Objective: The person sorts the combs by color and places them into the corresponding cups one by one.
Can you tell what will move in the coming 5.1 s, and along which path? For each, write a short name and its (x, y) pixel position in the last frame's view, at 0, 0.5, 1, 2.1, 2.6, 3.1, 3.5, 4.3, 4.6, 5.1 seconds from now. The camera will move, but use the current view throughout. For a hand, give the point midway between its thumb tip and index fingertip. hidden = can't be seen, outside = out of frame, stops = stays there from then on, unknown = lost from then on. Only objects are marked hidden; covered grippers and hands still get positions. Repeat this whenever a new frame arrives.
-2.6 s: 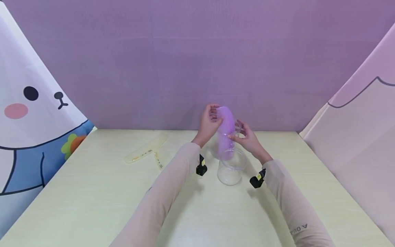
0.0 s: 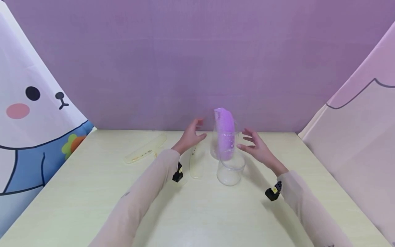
cream comb: (196, 161) (196, 161) (196, 161) (197, 161) (196, 161) (197, 159) (197, 156) (200, 140) (202, 132) (204, 124)
left hand: (204, 127) (199, 138) (199, 147) (200, 149) (201, 150) (198, 146) (196, 143) (196, 129) (197, 122) (198, 117)
right hand: (241, 137) (241, 150) (238, 160) (235, 161) stops

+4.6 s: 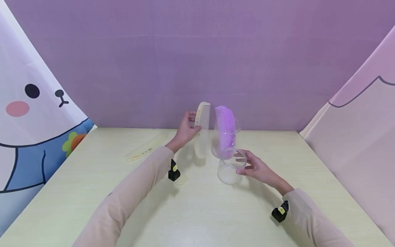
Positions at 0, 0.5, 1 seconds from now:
cream comb: (202, 130) (204, 123) (215, 124)
left hand: (197, 120) (198, 115) (210, 117)

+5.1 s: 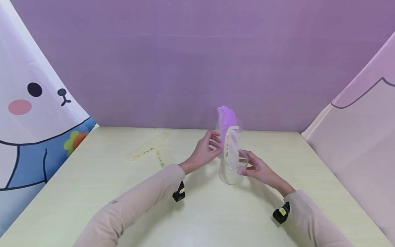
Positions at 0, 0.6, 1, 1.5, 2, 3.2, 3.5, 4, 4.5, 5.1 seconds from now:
cream comb: (167, 162) (167, 162) (167, 162) (167, 162) (167, 162) (171, 170) (172, 170) (171, 168) (168, 166) (170, 162)
left hand: (219, 142) (199, 147) (184, 149) (168, 148) (162, 149) (167, 152) (168, 152) (168, 149) (165, 143) (168, 138)

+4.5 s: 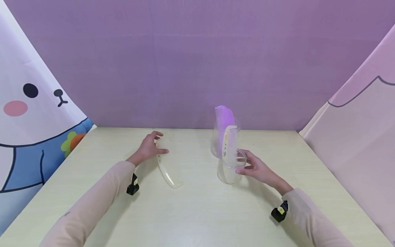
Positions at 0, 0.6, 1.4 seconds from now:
cream comb: (165, 167) (167, 162) (171, 155)
left hand: (163, 143) (166, 138) (166, 129)

